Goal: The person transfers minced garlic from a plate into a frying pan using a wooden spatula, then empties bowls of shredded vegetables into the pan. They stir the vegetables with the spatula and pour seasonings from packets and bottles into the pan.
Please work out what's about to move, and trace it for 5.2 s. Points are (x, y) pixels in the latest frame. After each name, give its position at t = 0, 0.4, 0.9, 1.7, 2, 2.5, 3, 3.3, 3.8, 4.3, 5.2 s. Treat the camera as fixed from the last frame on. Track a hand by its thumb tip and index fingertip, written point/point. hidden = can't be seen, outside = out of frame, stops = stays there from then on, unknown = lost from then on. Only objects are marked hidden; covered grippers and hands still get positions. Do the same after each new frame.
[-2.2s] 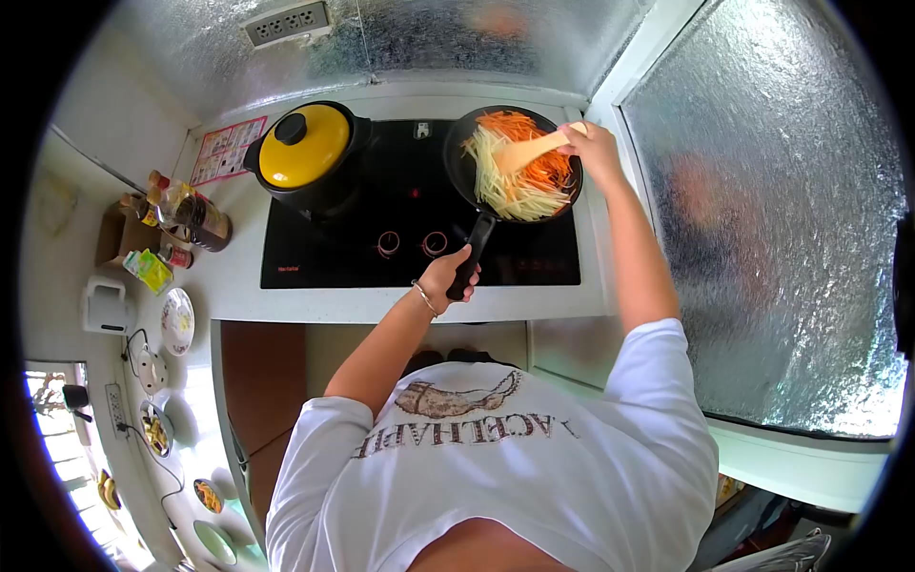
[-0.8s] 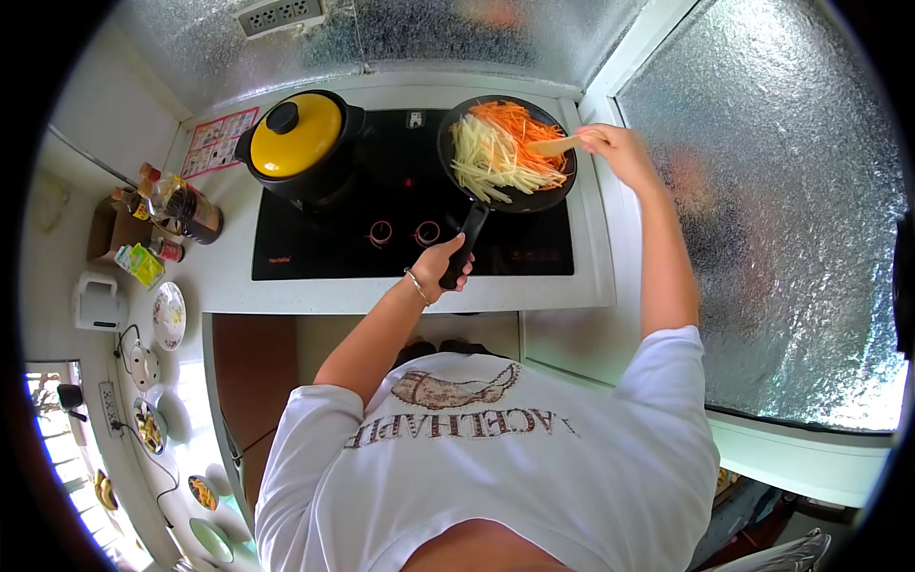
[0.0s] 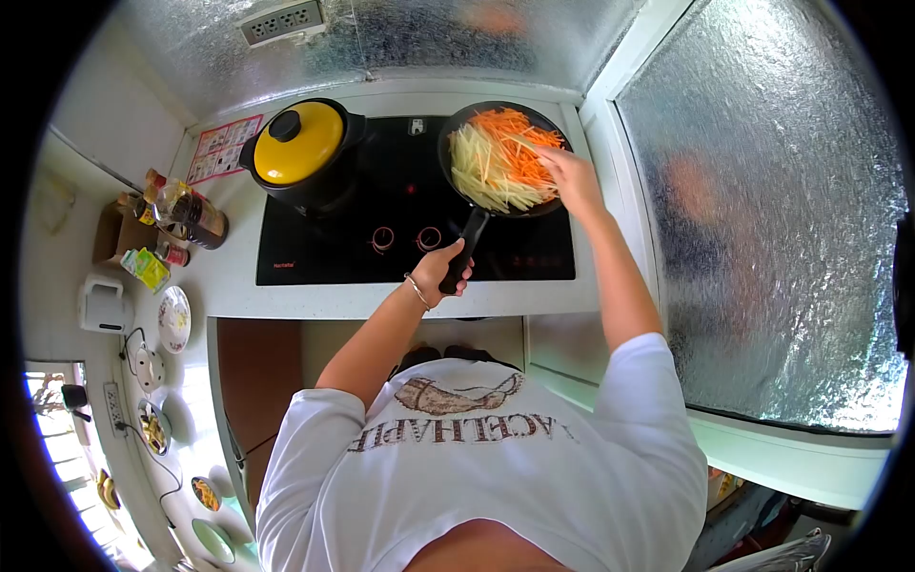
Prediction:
wooden spatula: (535, 149) (538, 148) (546, 167) (483, 163) (486, 172) (505, 175) (544, 196) (555, 184) (555, 187) (511, 126) (510, 150)
right hand: (546, 163)/(542, 154) (549, 168)/(546, 157) (562, 176)/(559, 167) (511, 181)/(499, 169) (514, 189)/(503, 177) (534, 198)/(526, 187) (570, 206)/(567, 196) (575, 205)/(573, 194) (578, 198)/(575, 189) (527, 138)/(524, 128) (533, 172)/(526, 161)

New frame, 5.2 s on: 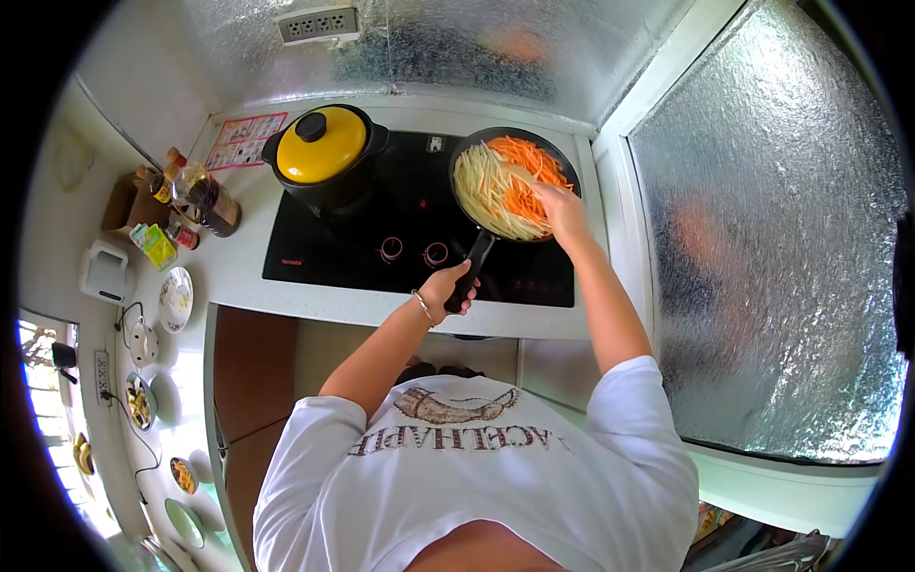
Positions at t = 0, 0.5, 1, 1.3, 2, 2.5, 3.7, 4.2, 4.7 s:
wooden spatula: (523, 176) (549, 183) (547, 206) (529, 201) (508, 198) (509, 200) (562, 207) (531, 180) (519, 190)
right hand: (543, 198)/(537, 188) (559, 202)/(556, 191) (566, 234)/(563, 222) (551, 232)/(547, 221) (534, 224)/(523, 212) (534, 223)/(528, 214) (583, 225)/(580, 217) (554, 204)/(548, 192) (539, 217)/(533, 205)

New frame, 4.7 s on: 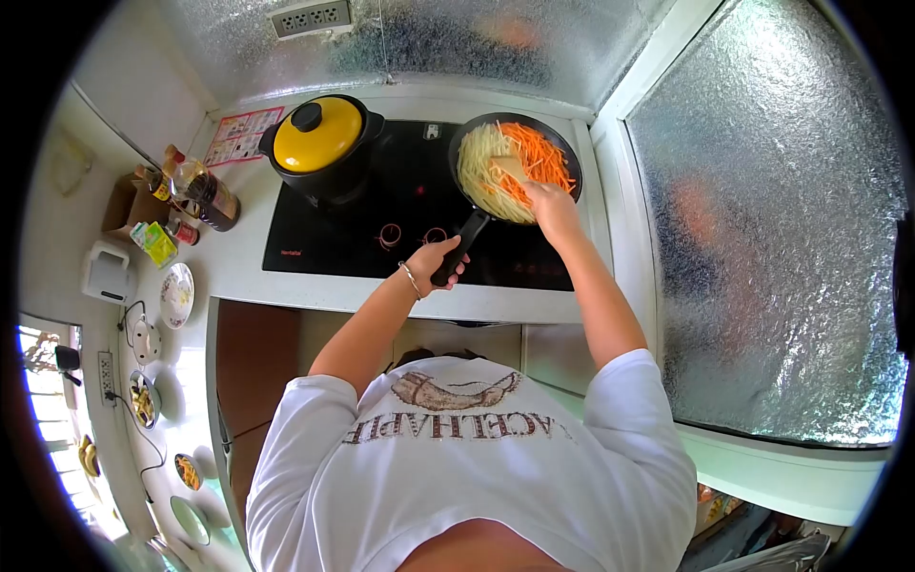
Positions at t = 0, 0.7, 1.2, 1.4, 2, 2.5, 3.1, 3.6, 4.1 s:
wooden spatula: (515, 172) (562, 192) (556, 206) (538, 199) (515, 190) (554, 201) (565, 170) (321, 217) (176, 323)
right hand: (536, 198)/(529, 186) (586, 213)/(580, 200) (590, 215)/(584, 208) (570, 209)/(561, 202) (550, 211)/(541, 201) (580, 226)/(571, 214) (608, 213)/(599, 205) (403, 254)/(387, 242) (194, 333)/(193, 329)

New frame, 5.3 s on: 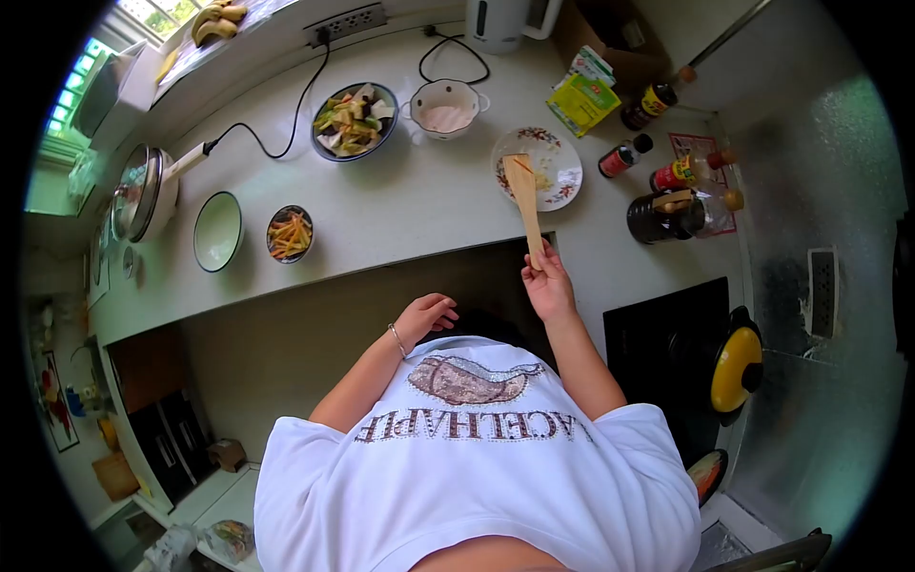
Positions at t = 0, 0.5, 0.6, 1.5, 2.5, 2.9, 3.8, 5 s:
large bottle of dark liquid with gold cap: (678, 216) (678, 216) (678, 216) (678, 216) (679, 273) (632, 351) (654, 514) (717, 230)
left hand: (451, 301)/(457, 307) (457, 304)/(462, 311) (456, 304)/(461, 312) (650, 220)/(657, 195) (690, 315)/(662, 280) (618, 406)/(594, 361) (642, 542)/(644, 529) (723, 231)/(720, 237)
right hand: (540, 254)/(542, 240) (530, 240)/(535, 228) (530, 239)/(535, 228) (753, 210)/(764, 208) (749, 271)/(769, 265) (707, 380)/(735, 380) outside (696, 248)/(737, 253)

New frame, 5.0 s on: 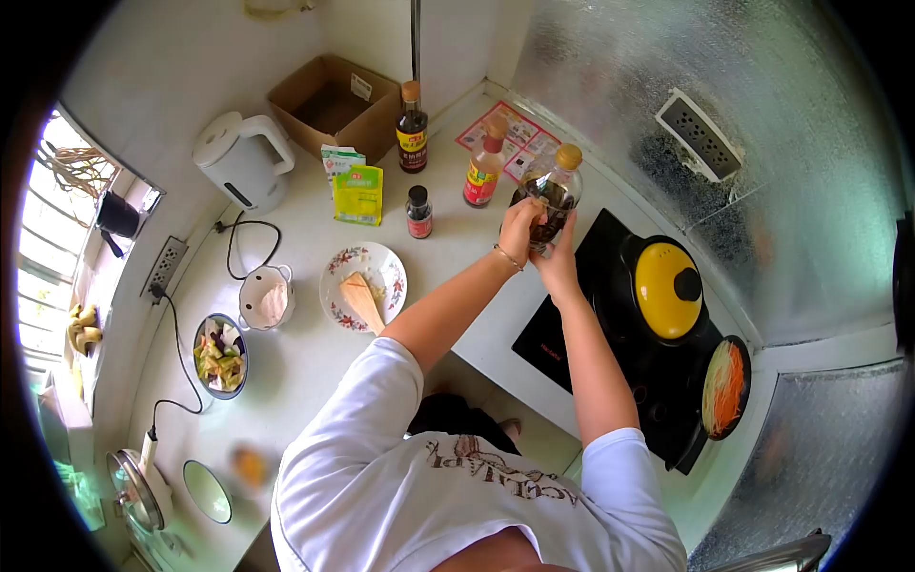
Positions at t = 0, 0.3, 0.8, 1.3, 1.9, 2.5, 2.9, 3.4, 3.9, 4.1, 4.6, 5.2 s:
yellow-green seasoning packet: (357, 196) (357, 196) (357, 196) (357, 196) (360, 196) (558, 242) (778, 429) (778, 411) (781, 407) (786, 405) (784, 410) (782, 396)
left hand: (541, 209)/(543, 217) (549, 200)/(547, 207) (363, 191)/(344, 176) (341, 187)/(330, 183) (359, 205)/(341, 200) (520, 272)/(523, 245) (757, 433)/(760, 420) (770, 415)/(773, 403) (780, 389)/(788, 375) (779, 392)/(786, 377) (772, 386)/(780, 372) (758, 377)/(764, 361)
right hand: (529, 247)/(575, 209) (530, 229)/(574, 201) (524, 260)/(541, 235) (491, 273)/(498, 250) (505, 302)/(509, 277) (542, 343)/(553, 292) (760, 443)/(767, 432) (776, 426)/(775, 423) (779, 419)/(778, 416) (780, 417)/(779, 417) (778, 421)/(774, 422) (776, 410)/(774, 411)

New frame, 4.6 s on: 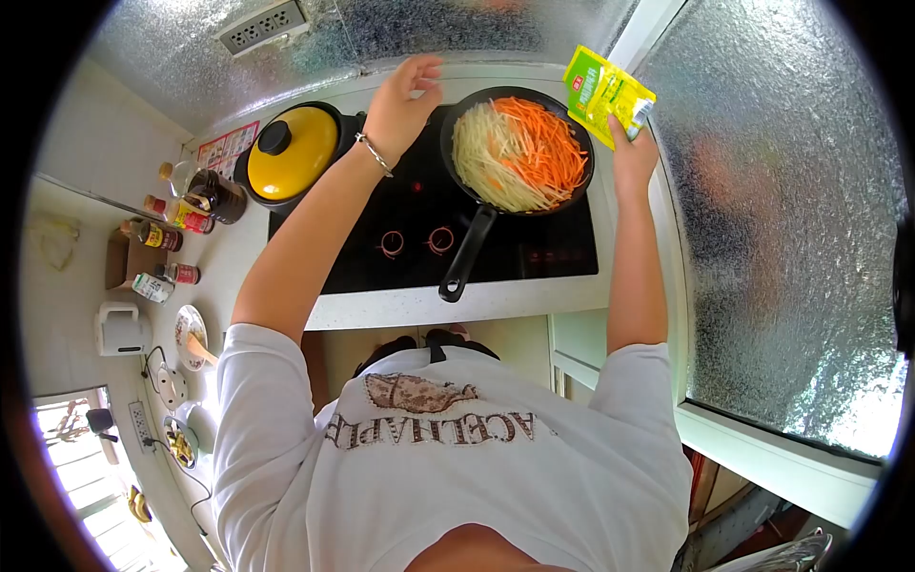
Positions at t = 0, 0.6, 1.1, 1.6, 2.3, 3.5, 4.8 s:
yellow-green seasoning packet: (608, 97) (567, 82) (580, 72) (118, 265) (125, 299) (126, 307) (102, 305)
white salt bag with green stripe: (153, 287) (153, 287) (153, 287) (153, 287) (153, 287) (111, 268) (224, 166)
left hand: (441, 92)/(442, 67) (397, 111)/(394, 88) (373, 119)/(369, 97) (184, 236)/(184, 230) (164, 285)/(166, 281) (149, 312)/(146, 312) (204, 224)/(222, 199)
right hand: (611, 118)/(617, 124) (583, 107)/(591, 111) (591, 95)/(588, 93) (199, 227)/(205, 207) (176, 263)/(178, 245) (96, 273)/(97, 269) (178, 178)/(188, 173)

